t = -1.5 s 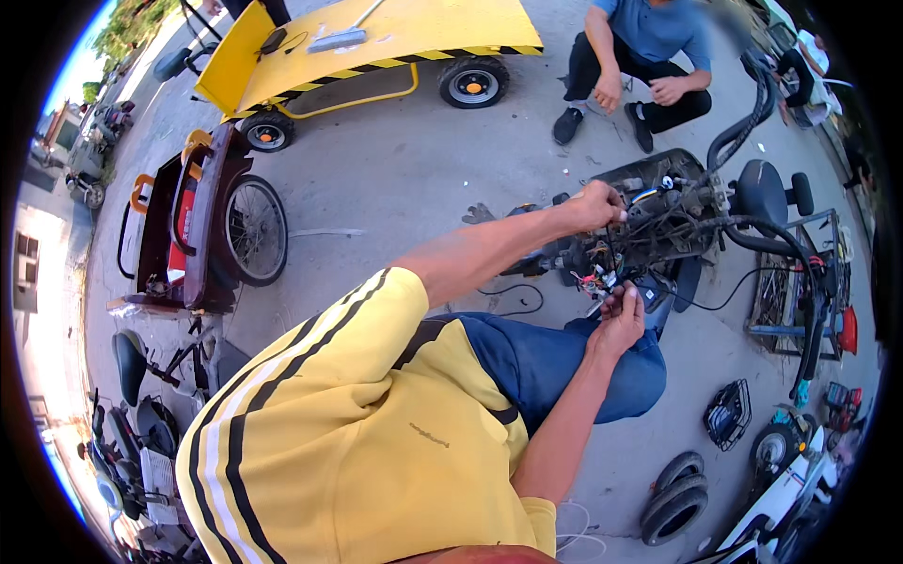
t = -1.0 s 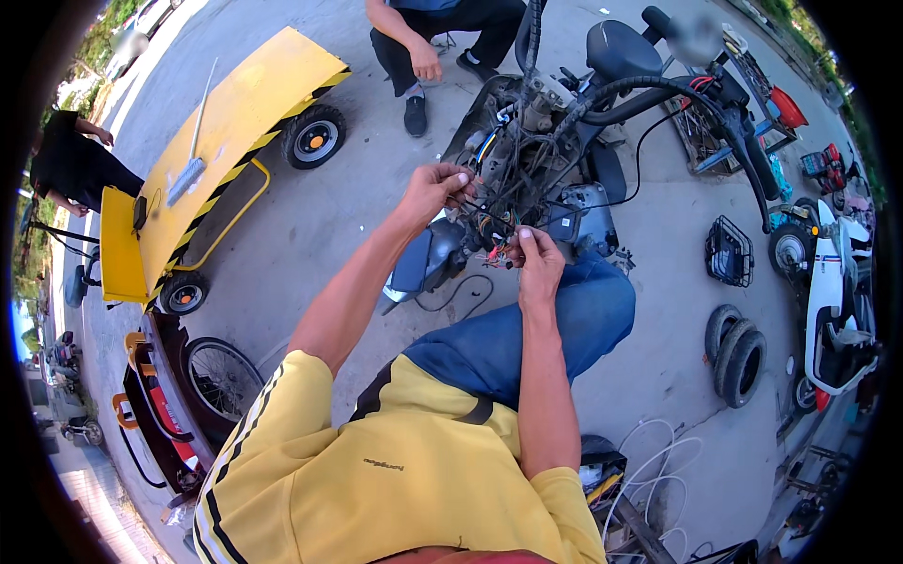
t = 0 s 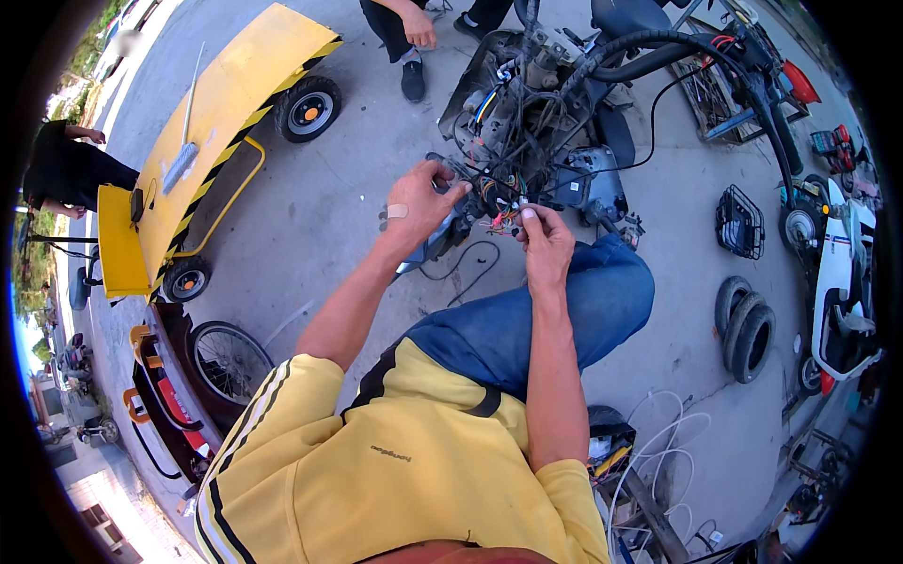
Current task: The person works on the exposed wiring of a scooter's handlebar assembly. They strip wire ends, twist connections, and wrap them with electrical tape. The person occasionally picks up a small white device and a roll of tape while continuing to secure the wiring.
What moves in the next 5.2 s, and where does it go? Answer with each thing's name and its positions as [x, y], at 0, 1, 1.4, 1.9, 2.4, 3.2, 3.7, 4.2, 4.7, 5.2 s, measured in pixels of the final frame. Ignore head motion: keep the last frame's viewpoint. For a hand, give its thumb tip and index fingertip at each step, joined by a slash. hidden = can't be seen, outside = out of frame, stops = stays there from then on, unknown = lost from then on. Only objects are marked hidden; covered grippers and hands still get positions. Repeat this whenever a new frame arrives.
thin black wire: [470, 185] [456, 183] [449, 169] [465, 147] [457, 135] hidden hidden hidden hidden hidden
wire bundle with red and white connectors: [508, 214] [495, 203] [497, 202] [497, 200] [502, 204] [510, 201] [530, 193] stops
left hand: [459, 183]/[446, 179] [452, 170]/[455, 184] [441, 155]/[443, 156] [464, 136]/[470, 144] [458, 118]/[459, 118] [483, 63]/[487, 67] [494, 69]/[501, 75] [496, 67]/[492, 74] [493, 56]/[495, 64] [497, 66]/[493, 71]
right hand: [528, 211]/[522, 207] [473, 209]/[467, 224] [483, 207]/[473, 225] [491, 205]/[480, 226] [487, 207]/[477, 226] [490, 213]/[480, 226] [747, 54]/[762, 48] [732, 61]/[745, 47] stops

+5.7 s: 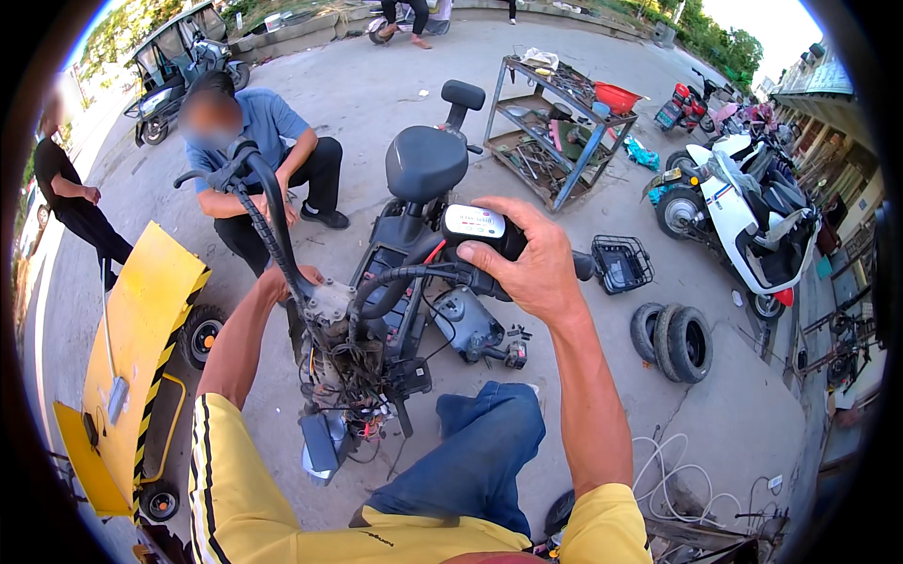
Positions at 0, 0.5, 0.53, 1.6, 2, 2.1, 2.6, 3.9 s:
left hand: [326, 295]/[324, 300] [315, 284]/[325, 287] [316, 284]/[326, 286] [319, 295]/[323, 298] [323, 278]/[328, 284] [322, 274]/[326, 284] [317, 273]/[323, 285] [318, 284]/[323, 288]
right hand: [463, 250]/[480, 209] [463, 250]/[479, 208] [463, 250]/[480, 208] [463, 249]/[479, 207] [507, 234]/[495, 212] [511, 238]/[495, 220] [507, 242]/[498, 230] [478, 220]/[481, 200]

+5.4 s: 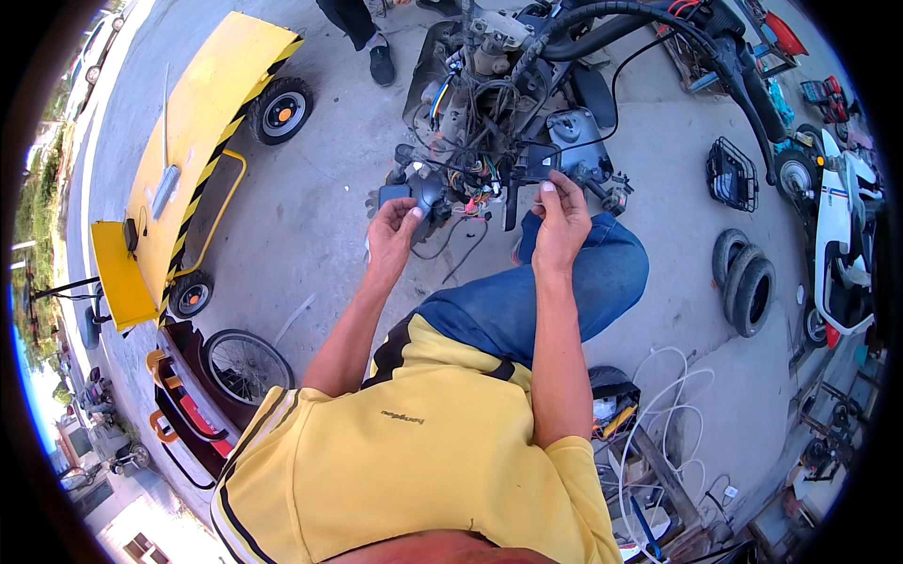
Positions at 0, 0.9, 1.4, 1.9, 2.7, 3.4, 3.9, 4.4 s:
thin black wire: [432, 166] [443, 183] [423, 151] [434, 139] [436, 131] [419, 148] [427, 159] hidden
wire bundle with red and white connectors: [477, 195] [478, 200] [475, 199] [476, 199] [478, 197] [481, 197] [485, 193] [499, 217]
left hand: [418, 207]/[415, 201] [442, 186]/[439, 189] [421, 145]/[418, 149] [434, 130]/[432, 137] [428, 124]/[428, 129] [416, 142]/[417, 142] [418, 152]/[414, 154] [399, 159]/[390, 146]
right hand: [547, 185]/[550, 174] [490, 203]/[488, 199] [488, 198]/[487, 193] [489, 200]/[488, 196] [491, 202]/[487, 198] [492, 202]/[490, 198] [495, 203]/[493, 198] [556, 277]/[561, 270]

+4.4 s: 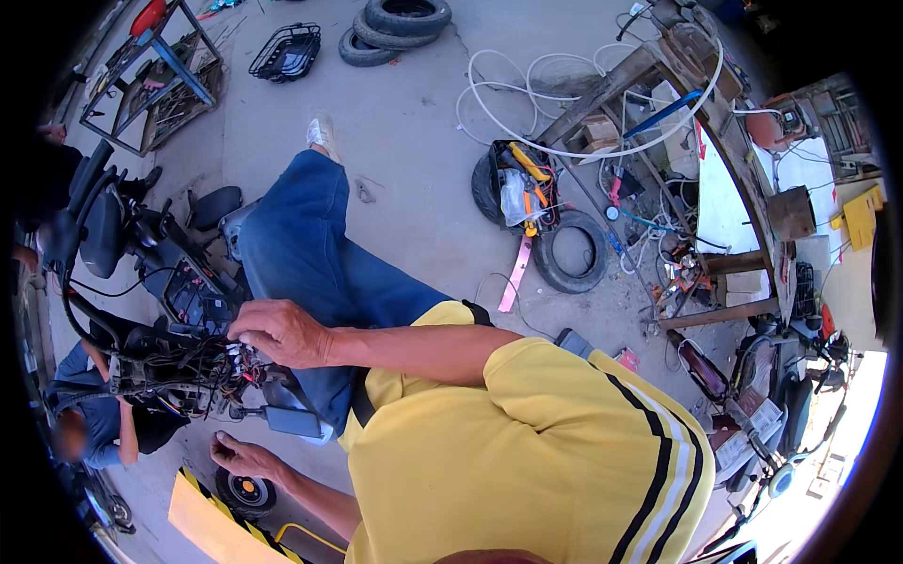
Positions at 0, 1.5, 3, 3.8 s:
black electrical tape roll: hidden [514, 185] [258, 255] [255, 309]
left hand: [218, 428]/[215, 430] [309, 293]/[302, 289] [250, 287]/[238, 296] [255, 334]/[251, 327]
right hand: [250, 333]/[242, 331] [503, 185]/[513, 178] [298, 267]/[264, 269] [291, 317]/[262, 331]

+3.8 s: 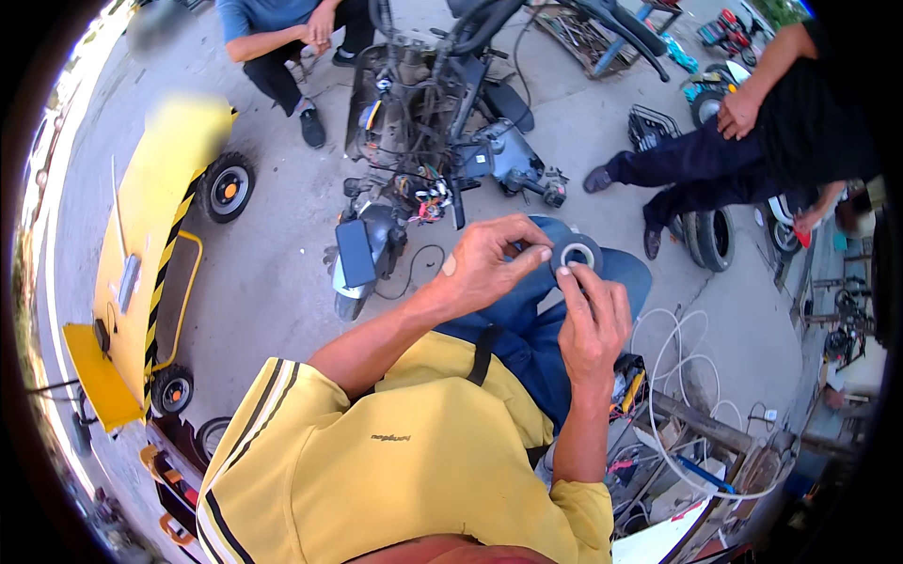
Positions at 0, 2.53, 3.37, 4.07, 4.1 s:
left hand: [544, 255]/[545, 247] [563, 289]/[570, 231] [529, 326]/[536, 311] [526, 354]/[529, 341] [526, 356]/[528, 344]
right hand: [574, 294]/[567, 273] [597, 261]/[594, 244] [537, 322]/[538, 308] [534, 336]/[530, 334] [535, 339]/[530, 337]

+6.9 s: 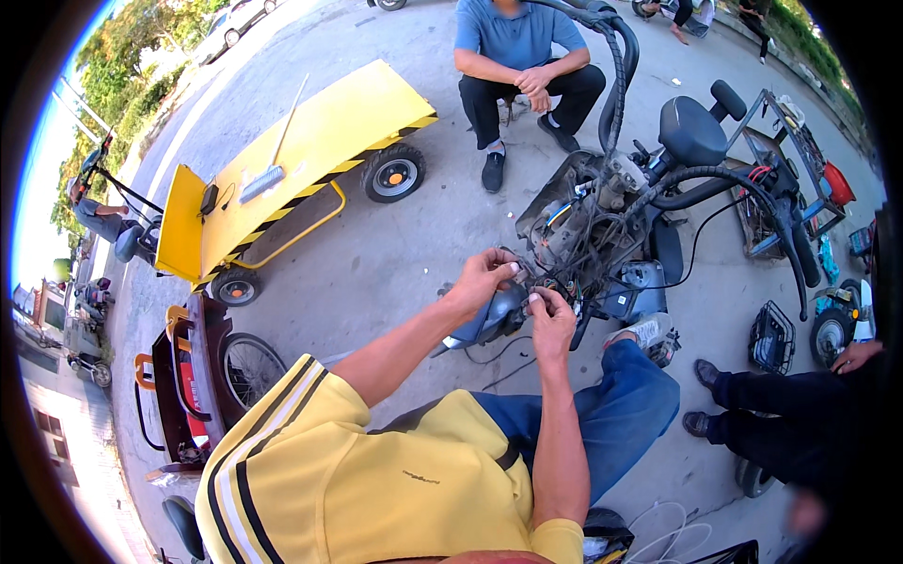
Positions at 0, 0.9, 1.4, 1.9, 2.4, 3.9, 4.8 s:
thin black wire: [525, 278] [531, 289] [528, 290] [525, 290] [524, 291] [535, 295] [527, 291]
left hand: [515, 265]/[515, 261] [530, 283]/[525, 267] [525, 284]/[524, 279] [520, 286]/[519, 277] [510, 287]/[503, 277] [533, 289]/[534, 287] [520, 278]/[529, 281]

